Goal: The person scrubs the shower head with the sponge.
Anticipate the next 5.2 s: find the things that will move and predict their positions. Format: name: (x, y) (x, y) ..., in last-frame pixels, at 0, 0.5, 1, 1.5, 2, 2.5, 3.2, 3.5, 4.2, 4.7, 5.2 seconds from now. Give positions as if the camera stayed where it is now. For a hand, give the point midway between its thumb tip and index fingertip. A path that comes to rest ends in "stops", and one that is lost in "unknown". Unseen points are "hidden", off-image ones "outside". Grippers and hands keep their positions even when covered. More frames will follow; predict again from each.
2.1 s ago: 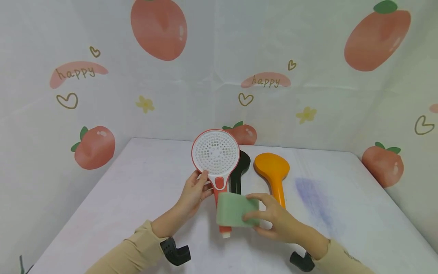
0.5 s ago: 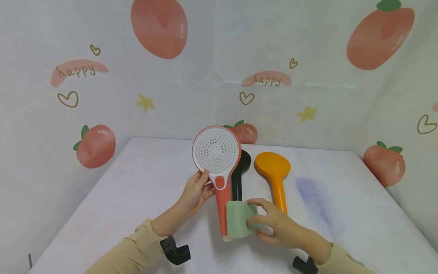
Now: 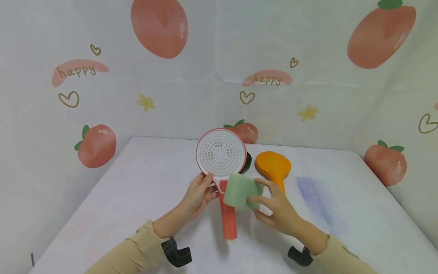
green sponge: (243, 192) (242, 200) (238, 219) (239, 216) (245, 200) (248, 174) (246, 183) (240, 197) (240, 192) (238, 193) (234, 224)
left hand: (213, 172) (213, 173) (220, 179) (224, 180) (226, 181) (228, 182) (223, 177) (218, 175) (217, 173) (216, 173) (211, 168)
right hand: (250, 208) (249, 217) (247, 231) (249, 229) (252, 215) (252, 191) (249, 200) (247, 213) (246, 209) (242, 211) (243, 234)

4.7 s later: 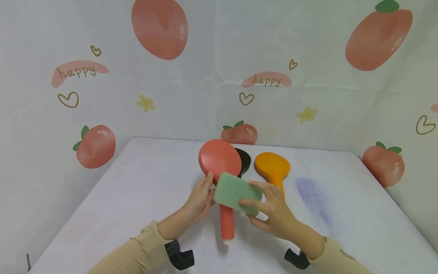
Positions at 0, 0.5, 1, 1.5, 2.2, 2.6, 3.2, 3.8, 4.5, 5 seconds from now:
green sponge: (237, 194) (233, 225) (246, 177) (237, 220) (248, 177) (240, 204) (238, 217) (243, 180) (247, 172) (242, 196)
right hand: (242, 211) (242, 235) (249, 194) (244, 231) (250, 194) (247, 222) (247, 229) (247, 198) (249, 190) (246, 214)

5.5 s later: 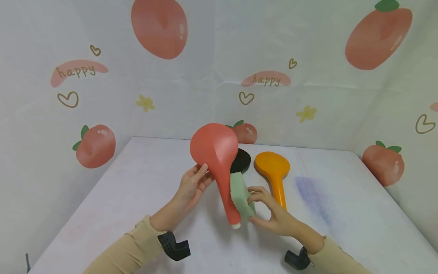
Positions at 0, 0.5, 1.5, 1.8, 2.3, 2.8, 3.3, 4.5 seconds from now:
red shower head: (220, 163) (219, 161) (202, 151) (200, 152) (199, 155) (200, 155) (204, 151) (207, 156)
green sponge: (242, 196) (242, 189) (249, 190) (247, 189) (239, 202) (250, 185) (243, 197) (252, 183)
left hand: (207, 164) (207, 163) (191, 153) (189, 154) (189, 157) (189, 156) (192, 153) (196, 159)
right hand: (248, 213) (248, 204) (255, 201) (250, 207) (245, 217) (255, 197) (252, 196) (262, 186)

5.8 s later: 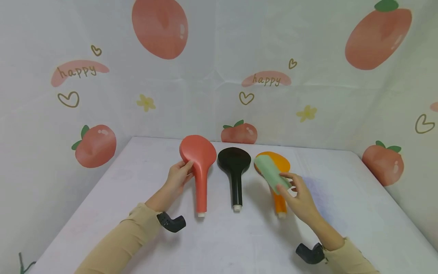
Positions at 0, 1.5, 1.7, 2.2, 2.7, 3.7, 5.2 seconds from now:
green sponge: (272, 174) (283, 173) (284, 173) (288, 172) (288, 172) (285, 173) (260, 164)
left hand: (190, 162) (182, 166) (183, 166) (192, 155) (226, 177) (236, 187) (234, 202)
right hand: (278, 181) (287, 180) (288, 180) (292, 180) (293, 179) (289, 179) (263, 182)

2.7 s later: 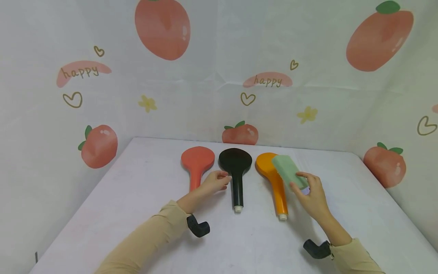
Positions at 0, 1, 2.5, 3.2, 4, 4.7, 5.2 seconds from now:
black shower head: (236, 170) (237, 172) (235, 177) (235, 177) (237, 178) (238, 181) (241, 182)
green sponge: (289, 173) (287, 174) (261, 165) (266, 163) (261, 156) (257, 154) (260, 147)
left hand: (227, 178) (237, 187) (235, 202) (235, 203) (236, 205) (236, 208) (238, 209)
right hand: (294, 180) (291, 180) (264, 183) (267, 180) (263, 171) (260, 167) (260, 160)

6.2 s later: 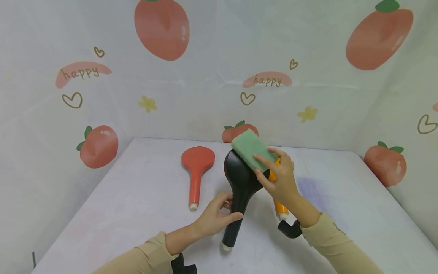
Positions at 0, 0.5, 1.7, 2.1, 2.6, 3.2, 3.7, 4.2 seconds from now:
black shower head: (242, 185) (241, 184) (238, 181) (235, 179) stops
green sponge: (253, 151) (246, 160) (243, 176) (251, 169) (263, 161) (259, 164) (251, 169) (257, 160)
left hand: (239, 210) (238, 210) (236, 202) stops
right hand: (253, 166) (249, 177) (248, 192) (255, 187) (264, 179) (260, 182) (256, 185) (261, 177)

